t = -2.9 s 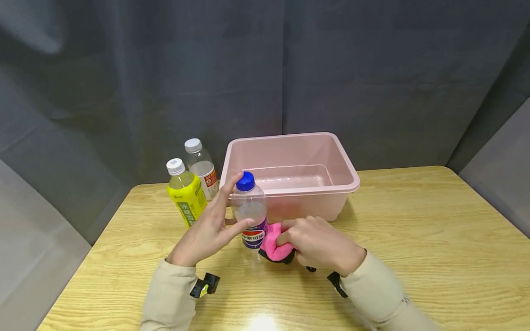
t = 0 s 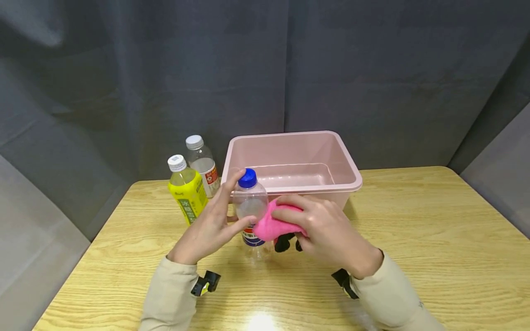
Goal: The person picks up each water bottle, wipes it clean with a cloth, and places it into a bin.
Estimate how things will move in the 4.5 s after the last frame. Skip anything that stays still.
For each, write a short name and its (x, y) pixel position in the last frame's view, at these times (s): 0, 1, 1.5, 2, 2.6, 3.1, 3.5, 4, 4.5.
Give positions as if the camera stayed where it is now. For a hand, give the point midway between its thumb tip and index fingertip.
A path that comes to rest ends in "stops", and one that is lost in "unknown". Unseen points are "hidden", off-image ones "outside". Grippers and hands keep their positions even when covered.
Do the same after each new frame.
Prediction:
pink cloth with black trim: (277, 224) (278, 211) (274, 254) (278, 222) (279, 199) (273, 240) (274, 251) (278, 218) (278, 196)
right hand: (293, 217) (295, 217) (293, 252) (294, 217) (295, 199) (293, 239) (292, 250) (295, 214) (292, 196)

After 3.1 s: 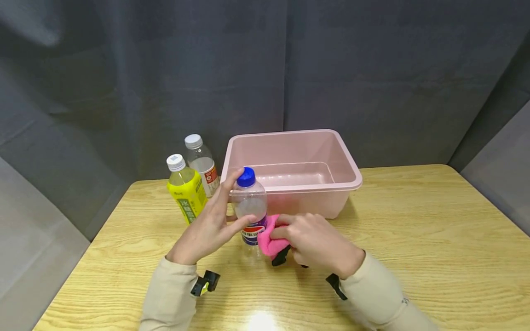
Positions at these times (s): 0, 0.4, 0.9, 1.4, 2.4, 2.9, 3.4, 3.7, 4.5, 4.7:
clear Pepsi bottle with blue cap: (252, 215) (252, 216) (251, 215) (251, 215) (251, 215) (249, 215) (249, 215) (250, 215) (235, 212) (231, 209)
pink cloth with black trim: (272, 239) (274, 251) (278, 217) (278, 195) (272, 253) (277, 211) (278, 202) (279, 207) (295, 239) (296, 241)
left hand: (259, 194) (260, 194) (258, 194) (257, 194) (259, 194) (256, 192) (255, 193) (254, 194) (228, 190) (220, 189)
right hand: (292, 238) (292, 249) (294, 213) (292, 195) (289, 250) (294, 208) (295, 201) (299, 204) (309, 231) (310, 233)

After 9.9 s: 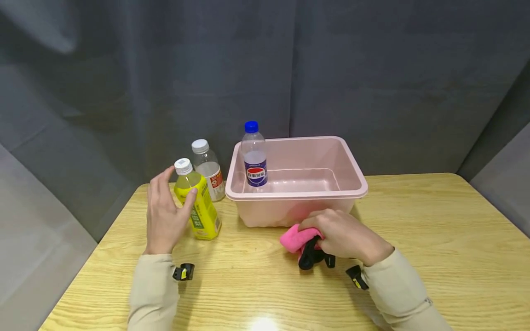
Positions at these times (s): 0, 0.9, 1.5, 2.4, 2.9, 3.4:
pink cloth with black trim: (303, 242) (300, 243) (291, 241) (259, 213) (260, 233) (264, 254)
yellow bottle with white cap: (197, 202) (209, 222) (235, 228) (236, 232) (237, 228) (238, 228)
left hand: (195, 178) (219, 201) (248, 206) stops
right hand: (315, 236) (313, 237) (306, 233) (276, 220) (280, 239) (286, 255)

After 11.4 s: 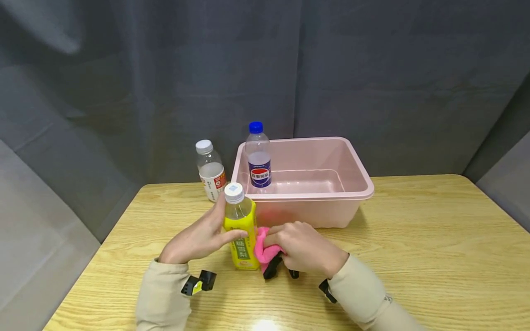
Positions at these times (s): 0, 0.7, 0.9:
pink cloth with black trim: (268, 251) (268, 238) (268, 220)
right hand: (284, 247) (283, 232) (285, 218)

